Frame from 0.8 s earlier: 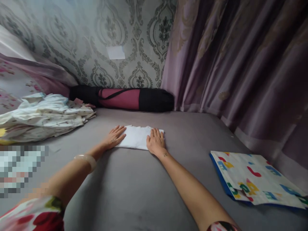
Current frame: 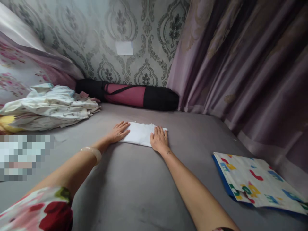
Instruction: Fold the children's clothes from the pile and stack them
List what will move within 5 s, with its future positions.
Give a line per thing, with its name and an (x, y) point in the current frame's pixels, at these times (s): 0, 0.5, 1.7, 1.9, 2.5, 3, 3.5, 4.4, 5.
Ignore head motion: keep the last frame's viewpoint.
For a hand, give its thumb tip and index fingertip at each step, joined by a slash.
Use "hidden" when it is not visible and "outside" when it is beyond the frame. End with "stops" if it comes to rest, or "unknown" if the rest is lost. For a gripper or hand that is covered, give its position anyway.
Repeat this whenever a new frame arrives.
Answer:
plain white child's garment: (141, 134) (141, 134) (141, 134) (141, 134) (141, 134) (141, 134) (142, 134) (136, 130) (132, 159)
left hand: (129, 131)/(130, 124) (129, 130)/(130, 124) (136, 131)/(138, 125) (136, 130)/(138, 125) (133, 130)/(134, 124) (129, 127)/(130, 123) (128, 125)/(130, 123) (112, 124)/(119, 122) (97, 175)/(107, 171)
right hand: (152, 134)/(155, 128) (152, 134)/(155, 128) (138, 131)/(140, 125) (139, 131)/(141, 125) (146, 132)/(149, 126) (153, 133)/(156, 128) (159, 130)/(158, 127) (163, 133)/(161, 130) (166, 184)/(153, 178)

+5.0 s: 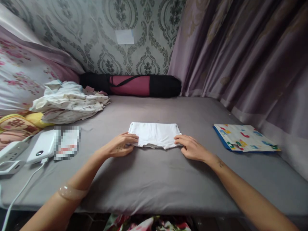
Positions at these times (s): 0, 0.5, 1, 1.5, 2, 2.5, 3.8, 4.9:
left hand: (134, 147)/(139, 145) (152, 134)/(153, 125) (151, 134)/(151, 127) (148, 133)/(147, 126) (142, 131)/(141, 124) (137, 129)/(138, 123) (136, 130)/(137, 124) (129, 124)/(132, 121)
right hand: (184, 147)/(174, 145) (154, 133)/(153, 124) (154, 134)/(153, 125) (157, 133)/(158, 125) (167, 132)/(168, 124) (163, 131)/(163, 123) (144, 133)/(146, 126) (131, 132)/(133, 124)

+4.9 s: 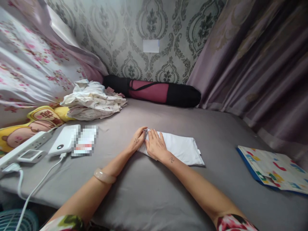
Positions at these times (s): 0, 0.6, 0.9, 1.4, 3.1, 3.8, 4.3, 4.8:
plain white child's garment: (169, 147) (169, 147) (169, 147) (169, 147) (175, 149) (277, 160) (288, 165) (280, 168)
left hand: (145, 131)/(148, 128) (149, 131)/(150, 129) (164, 142)/(166, 136) (163, 143)/(163, 135) (159, 134)/(160, 129) (252, 143)/(254, 138) unknown
right hand: (146, 140)/(149, 132) (160, 140)/(163, 132) (168, 142)/(169, 134) (177, 143)/(179, 136) (199, 154)/(198, 142) outside/(305, 160) outside outside

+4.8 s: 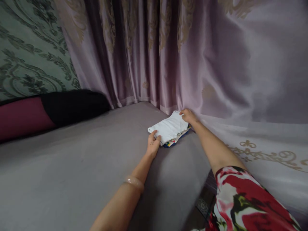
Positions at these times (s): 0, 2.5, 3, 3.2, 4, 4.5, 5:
plain white child's garment: (169, 128) hidden hidden hidden hidden (156, 134) (156, 134)
printed long-sleeved baby shirt: outside outside outside outside outside (28, 147) (79, 132)
left hand: (162, 134)/(157, 130) (10, 200)/(26, 192) unknown
right hand: (184, 116)/(179, 114) (114, 153)/(113, 140) (35, 218)/(32, 206) (36, 219)/(33, 206) (36, 217)/(31, 207) (29, 215)/(22, 202) (33, 178)/(38, 173)

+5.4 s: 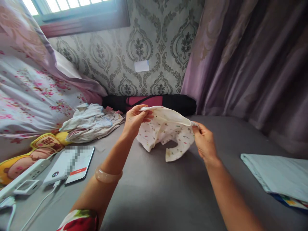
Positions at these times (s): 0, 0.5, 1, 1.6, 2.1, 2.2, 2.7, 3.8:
printed long-sleeved baby shirt: (166, 132) (176, 154) (175, 154) (176, 153) (176, 153) (176, 153) (174, 151) (173, 153)
left hand: (150, 110)/(149, 107) (151, 130)/(145, 134) (157, 134)/(157, 131) (159, 136)/(160, 133) (158, 133)/(158, 133) (156, 131)/(156, 131) (159, 128)/(158, 128) (151, 124)/(151, 125)
right hand: (192, 123)/(188, 123) (195, 133)/(194, 136) (191, 135)/(192, 136) (192, 132)/(194, 134) (192, 132)/(194, 134) (192, 132)/(193, 134) (192, 132)/(191, 134) (197, 129)/(195, 130)

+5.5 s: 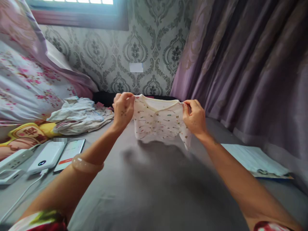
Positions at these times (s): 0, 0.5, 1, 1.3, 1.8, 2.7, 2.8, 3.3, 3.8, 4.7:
printed long-sleeved baby shirt: (158, 122) (151, 158) (153, 158) (153, 154) (153, 147) (153, 147) (152, 147) (152, 145) stops
left hand: (132, 98)/(133, 98) (133, 113)/(133, 113) (141, 129)/(142, 130) (142, 127)/(142, 128) (143, 123)/(143, 125) (145, 124)/(145, 125) (145, 125)/(145, 124) (165, 131)/(168, 131) (171, 134)/(172, 131) (174, 137)/(172, 130)
right hand: (185, 104)/(182, 105) (180, 117)/(177, 118) (169, 133)/(169, 134) (168, 131)/(168, 132) (167, 126)/(167, 128) (165, 126)/(164, 125) (168, 125)/(167, 124) (187, 146)/(190, 149) (197, 137)/(196, 136) (180, 133)/(180, 131)

